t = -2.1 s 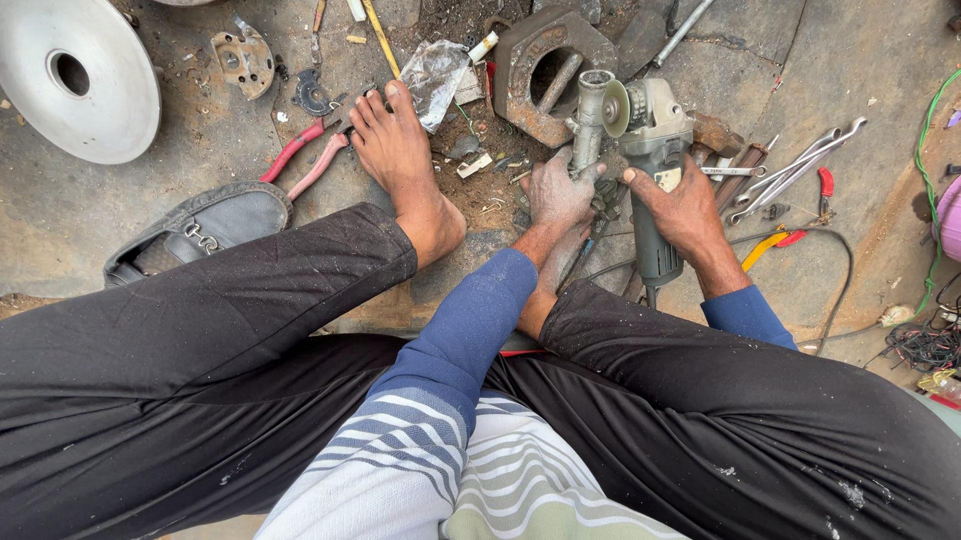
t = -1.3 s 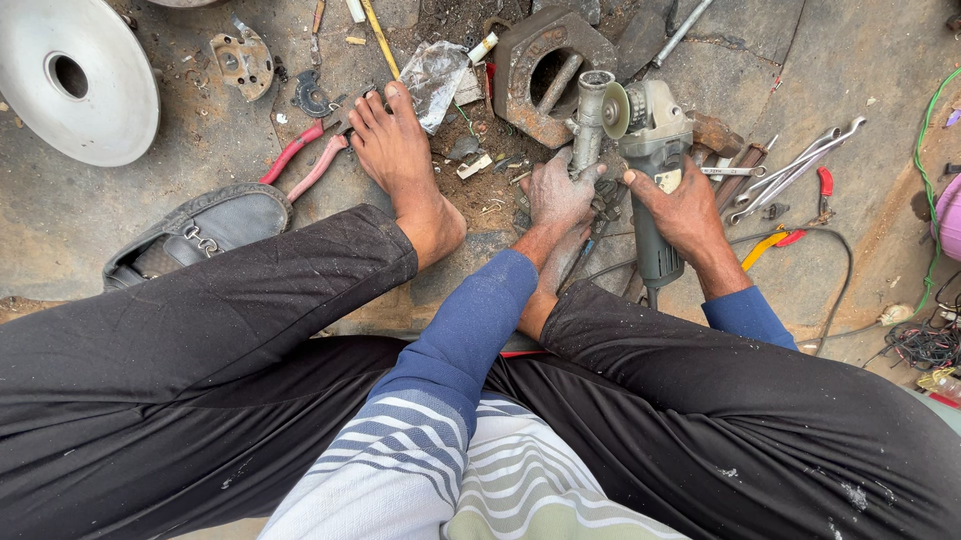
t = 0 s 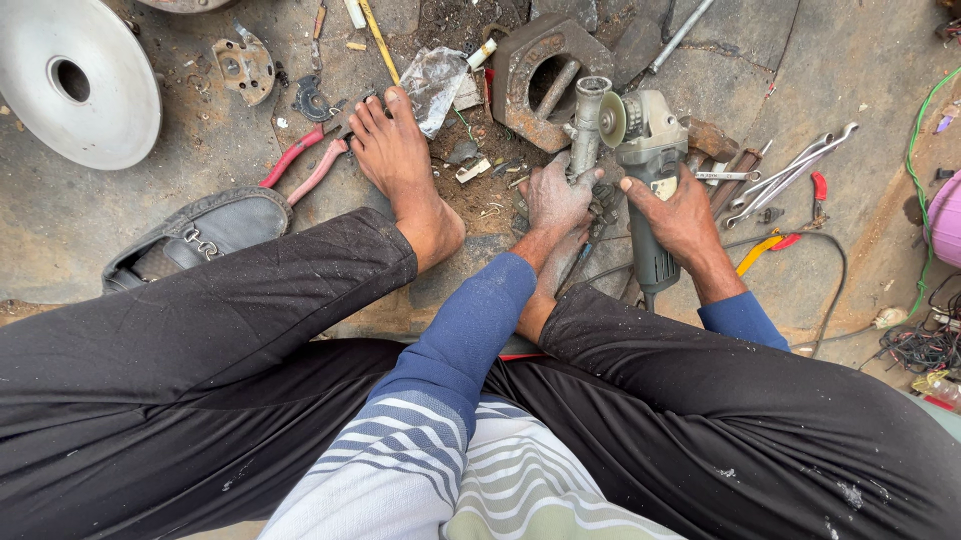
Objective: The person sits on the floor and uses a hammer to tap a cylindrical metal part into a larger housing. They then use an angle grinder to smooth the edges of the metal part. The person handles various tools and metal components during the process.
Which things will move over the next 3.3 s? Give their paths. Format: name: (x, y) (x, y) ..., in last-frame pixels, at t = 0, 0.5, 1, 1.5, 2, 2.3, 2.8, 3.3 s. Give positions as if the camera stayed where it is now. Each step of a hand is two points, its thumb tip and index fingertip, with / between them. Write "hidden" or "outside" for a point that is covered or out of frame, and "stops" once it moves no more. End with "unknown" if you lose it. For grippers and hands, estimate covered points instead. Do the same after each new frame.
grey angle grinder: (652, 172) (670, 170) (678, 186) (670, 191) (668, 198) (670, 198) (651, 202) (650, 213)
cylindrical metal part with housing base: (586, 138) (570, 150) (575, 150) (572, 148) (573, 148) (575, 145) (572, 139) (565, 140)
left hand: (600, 172)/(574, 156) (585, 181)/(561, 166) (551, 172)/(535, 163) (582, 143)/(543, 117) (582, 116)/(548, 109) (546, 37)/(514, 24) (544, 117)/(587, 60) (539, 119)/(575, 77)
right hand: (627, 184)/(654, 173) (655, 177)/(660, 177) (673, 177)/(674, 174) (666, 182)/(663, 186) (661, 183)/(664, 181) (664, 185)/(662, 183) (641, 195)/(647, 194) (642, 207)/(647, 206)

